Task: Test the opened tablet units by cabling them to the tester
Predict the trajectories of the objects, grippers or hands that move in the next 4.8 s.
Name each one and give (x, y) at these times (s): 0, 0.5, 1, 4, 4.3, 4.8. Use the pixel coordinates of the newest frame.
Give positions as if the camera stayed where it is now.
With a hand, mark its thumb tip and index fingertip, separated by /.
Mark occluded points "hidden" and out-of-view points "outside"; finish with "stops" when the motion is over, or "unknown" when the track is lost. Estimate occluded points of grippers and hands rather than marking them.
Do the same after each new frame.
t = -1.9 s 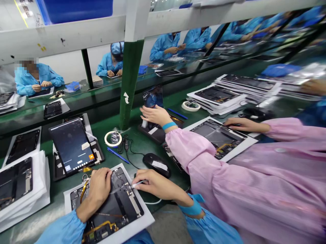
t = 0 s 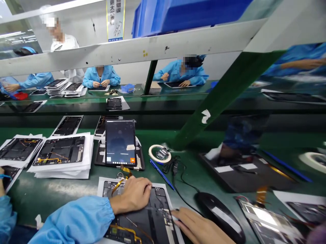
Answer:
black plug cable: (181, 197) (181, 197) hidden (177, 207) (177, 201) (174, 199)
left hand: (149, 187)/(151, 189) (148, 187)/(151, 190) (147, 185)/(151, 187) (154, 186)/(155, 182) (153, 181)/(152, 184) (149, 180)/(151, 184)
right hand: (177, 221)/(169, 216) (183, 224)/(171, 214) (166, 177)/(158, 166) (179, 218)/(177, 215) (181, 212)/(179, 209) (177, 209)/(177, 206)

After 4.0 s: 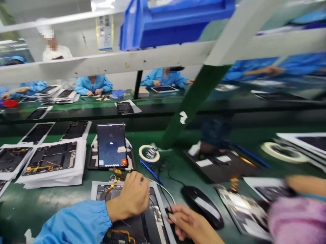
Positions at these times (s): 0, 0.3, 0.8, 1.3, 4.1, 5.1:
black plug cable: (166, 203) (166, 197) (163, 196) (164, 197) (160, 200) (168, 190)
left hand: (145, 185)/(145, 181) (144, 181)/(143, 184) (140, 180)/(142, 184) (145, 180)/(146, 183) (143, 185)/(147, 188) (127, 186)/(131, 177)
right hand: (167, 213)/(166, 211) (168, 206)/(168, 205) (166, 205)/(166, 202) (163, 204)/(167, 205) (166, 218)/(158, 208) (169, 210)/(170, 201)

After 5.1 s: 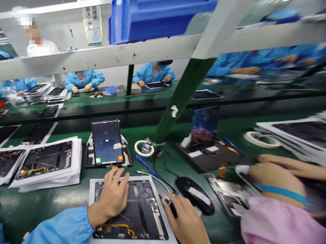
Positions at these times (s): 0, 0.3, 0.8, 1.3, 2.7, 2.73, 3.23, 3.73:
blue pen-like pry tool: (147, 167) (147, 167) (147, 167) (147, 167) (164, 175) (164, 175) (163, 180) (155, 162)
left hand: (124, 184)/(128, 175) (104, 177)/(104, 164) (109, 188)/(111, 187) (105, 206)/(109, 206) (144, 202)/(142, 188) stops

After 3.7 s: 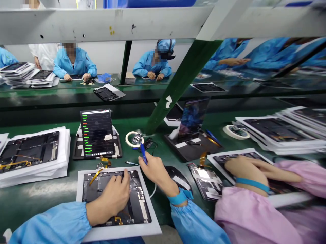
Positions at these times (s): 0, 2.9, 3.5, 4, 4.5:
opened tablet on white sheet: (30, 151) hidden (40, 158) (37, 155) (32, 149)
blue pen-like pry tool: (143, 153) hidden (135, 163) stops
right hand: (140, 158)/(144, 163) (100, 132)/(106, 137) (58, 149)/(67, 147) (61, 148)/(66, 147) (58, 143)/(59, 144)

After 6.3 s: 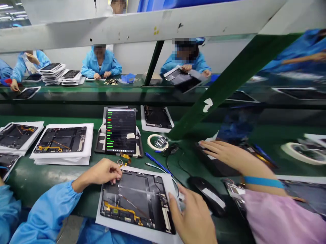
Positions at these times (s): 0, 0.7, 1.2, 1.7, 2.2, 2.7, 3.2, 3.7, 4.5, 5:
white USB cable: (166, 172) (166, 172) (166, 172) (166, 172) (166, 172) (166, 172) (166, 172) (166, 172) (195, 211) (197, 223)
left hand: (120, 177)/(121, 179) (113, 185)/(117, 190) (113, 187)/(118, 191) (117, 186)/(118, 191) (116, 188)/(118, 192) (117, 190)/(118, 192) (118, 187)/(119, 191) (119, 181)/(118, 185) (150, 168)/(148, 172) (151, 166)/(150, 170)
right hand: (167, 195)/(170, 187) (123, 187)/(122, 189) (122, 187)/(123, 189) (122, 186)/(122, 189) (122, 187)/(123, 190) (131, 187)/(128, 185) (119, 149)/(117, 143) (158, 152)/(156, 155) (175, 176)/(171, 180) (178, 192)/(174, 197)

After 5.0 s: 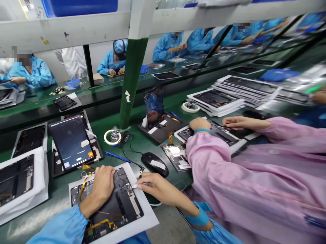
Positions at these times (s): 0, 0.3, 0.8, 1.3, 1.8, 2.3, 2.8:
white USB cable: (155, 204) (156, 204) (155, 204) (141, 187) (138, 192) hidden hidden
left hand: (113, 170)/(114, 173) (113, 171)/(116, 172) (113, 173)/(117, 173) (112, 175)/(116, 175) (114, 177)/(118, 177) (115, 182)/(118, 181) (113, 180)/(118, 178)
right hand: (135, 185)/(136, 190) (136, 186)/(135, 191) (131, 182)/(131, 185) (117, 156)/(118, 156) (138, 195)/(134, 193) unknown

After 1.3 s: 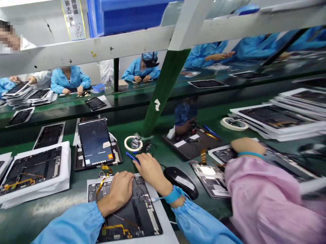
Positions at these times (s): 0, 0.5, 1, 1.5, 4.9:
white USB cable: (162, 199) (157, 203) hidden hidden (148, 176)
left hand: (131, 178)/(134, 180) (133, 181)/(136, 182) (133, 186)/(136, 186) (131, 183)/(136, 183) (134, 185)/(133, 185)
right hand: (137, 161)/(138, 161) (159, 206)/(154, 203) unknown

